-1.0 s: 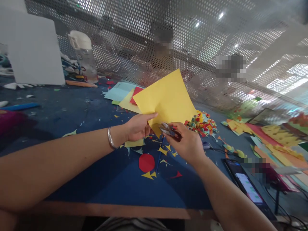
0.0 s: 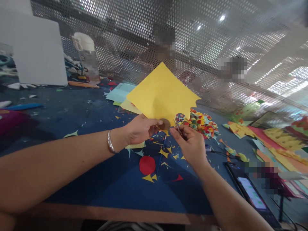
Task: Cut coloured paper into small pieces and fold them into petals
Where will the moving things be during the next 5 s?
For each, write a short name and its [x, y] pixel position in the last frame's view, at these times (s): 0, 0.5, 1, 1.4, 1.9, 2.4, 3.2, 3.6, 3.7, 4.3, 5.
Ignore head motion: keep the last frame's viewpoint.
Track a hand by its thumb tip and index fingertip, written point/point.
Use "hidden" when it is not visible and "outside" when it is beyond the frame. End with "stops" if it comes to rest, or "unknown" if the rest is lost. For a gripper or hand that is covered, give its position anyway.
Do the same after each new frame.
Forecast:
yellow paper sheet: [162, 95] [166, 92] [166, 89] [157, 90] [149, 85] [150, 85] [157, 89] [159, 85] [161, 86] [171, 82] [175, 84]
dark red thread snips: [179, 128] [181, 126] [181, 126] [179, 123] [175, 124] [175, 124] [177, 124] [176, 124] [175, 124] [175, 126] [174, 126]
small brown disc template: [165, 124] [167, 127] [167, 128] [164, 123] [162, 117] [162, 118] [168, 124] [168, 123] [167, 123] stops
left hand: [164, 123]/[168, 116] [168, 122]/[169, 118] [171, 125]/[170, 124] [167, 121]/[164, 115] [164, 114]/[163, 113] [164, 116]/[163, 114] [169, 122]/[167, 121] [169, 121]/[167, 119] [169, 120]/[167, 116] [172, 120]/[173, 113] [172, 121]/[174, 118]
right hand: [171, 130]/[174, 136] [171, 129]/[176, 137] [171, 130]/[176, 138] [177, 125]/[173, 131] [175, 124]/[169, 133] [176, 125]/[173, 136] [178, 124]/[174, 139] [177, 125]/[175, 139] stops

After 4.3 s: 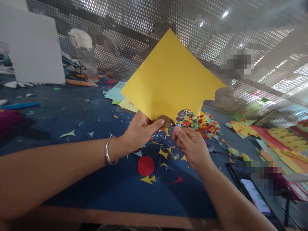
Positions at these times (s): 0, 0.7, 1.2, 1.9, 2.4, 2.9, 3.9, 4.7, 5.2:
yellow paper sheet: [171, 80] [175, 81] [178, 85] [197, 95] [187, 95] [181, 99] [171, 106] [155, 106] [156, 106]
small brown disc template: [165, 121] [164, 123] [164, 124] [165, 128] [166, 129] [165, 129] [163, 130] [162, 126] [165, 128]
left hand: [171, 119]/[173, 112] [172, 121]/[173, 117] [169, 124]/[171, 117] [170, 129]/[167, 129] [171, 133]/[169, 122] unknown
right hand: [175, 126]/[174, 141] [175, 127]/[175, 142] [174, 128]/[175, 142] [173, 130]/[175, 143] [173, 130]/[175, 143] [169, 131]/[174, 140] [179, 123]/[174, 132] [173, 128]/[173, 141] [173, 128]/[175, 142]

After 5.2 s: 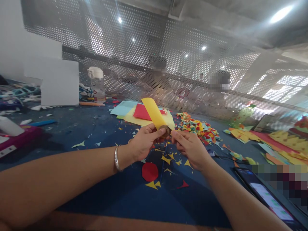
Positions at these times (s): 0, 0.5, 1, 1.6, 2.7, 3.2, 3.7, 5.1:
yellow paper sheet: [155, 114] [159, 113] [161, 115] [158, 117] [159, 121] [158, 123] [156, 123] [155, 126]
dark red thread snips: [171, 130] [170, 131] [171, 131] [173, 133] [172, 136] [172, 138] [171, 136] [175, 131]
small brown disc template: [164, 132] [164, 132] [164, 131] [165, 132] [165, 137] [166, 140] [165, 138] [169, 134]
left hand: [169, 130]/[167, 129] [169, 131]/[168, 130] [169, 131]/[166, 131] [171, 134]/[168, 134] [171, 141]/[170, 140] [169, 145]/[168, 144] [170, 144]/[168, 141] [173, 135]/[169, 136]
right hand: [171, 130]/[175, 144] [172, 131]/[176, 145] [172, 131]/[176, 144] [174, 132]/[181, 145] [172, 137]/[181, 148] [171, 139]/[182, 149] [170, 136]/[177, 146] [177, 133]/[180, 145]

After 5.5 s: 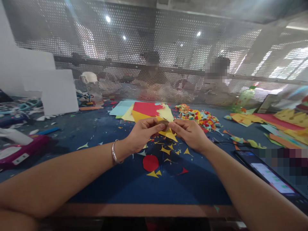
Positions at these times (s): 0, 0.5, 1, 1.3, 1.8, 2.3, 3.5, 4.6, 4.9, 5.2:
yellow paper sheet: [147, 119] [146, 119] [146, 122] [150, 130] stops
left hand: [168, 126]/[166, 127] [168, 128]/[164, 129] [165, 128]/[162, 129] [166, 126]/[164, 128] [166, 126]/[165, 127] [165, 127]/[164, 129] [164, 129]/[163, 132] [163, 132]/[162, 135] stops

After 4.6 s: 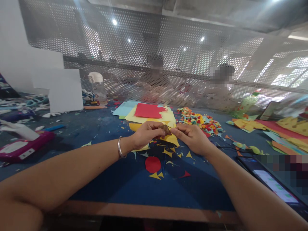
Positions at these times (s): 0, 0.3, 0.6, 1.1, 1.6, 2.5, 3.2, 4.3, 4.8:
dark red thread snips: [170, 129] [170, 129] [170, 129] [173, 125] [177, 138] [172, 144] [179, 153] stops
small brown disc template: [165, 130] [165, 130] [165, 131] [162, 139] [160, 144] hidden [159, 145] stops
red paper circle: [153, 164] [153, 164] [153, 164] [153, 164] [153, 164] [156, 165] [163, 132] [166, 130] [165, 131]
left hand: [167, 134]/[166, 137] [167, 134]/[165, 137] [167, 135]/[165, 138] [165, 143]/[167, 136] [158, 149]/[157, 140] [154, 169]/[155, 164] [169, 134]/[162, 133] [170, 133]/[168, 132] [170, 131]/[166, 131]
right hand: [171, 129]/[181, 139] [170, 130]/[182, 139] [170, 130]/[181, 139] [172, 128]/[184, 136] [172, 140]/[182, 143] [170, 146]/[179, 145] [168, 137]/[168, 138] [171, 131]/[173, 135] [171, 131]/[173, 134]

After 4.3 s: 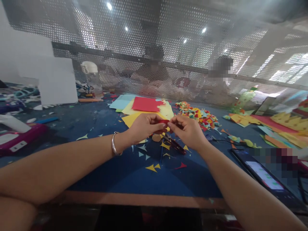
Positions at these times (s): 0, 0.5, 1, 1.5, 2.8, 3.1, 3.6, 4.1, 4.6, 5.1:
red paper circle: [164, 123] [162, 124] [164, 121] [164, 124] [163, 129] [161, 130] [163, 123] [166, 124] [165, 126] [163, 129]
left hand: [168, 126]/[165, 125] [167, 124]/[164, 125] [167, 122]/[164, 124] [165, 129]/[163, 128] [162, 134]/[160, 136] [164, 130]/[164, 130] [166, 126]/[164, 124] [170, 129]/[169, 126] [167, 129]/[167, 128] [166, 129]/[165, 130]
right hand: [168, 124]/[170, 128] [168, 124]/[170, 128] [166, 125]/[169, 124] [165, 127]/[168, 130] [167, 133]/[168, 134] [168, 129]/[168, 129] [167, 130]/[166, 130] [168, 128]/[170, 128] [167, 128]/[169, 128] [166, 127]/[167, 127]

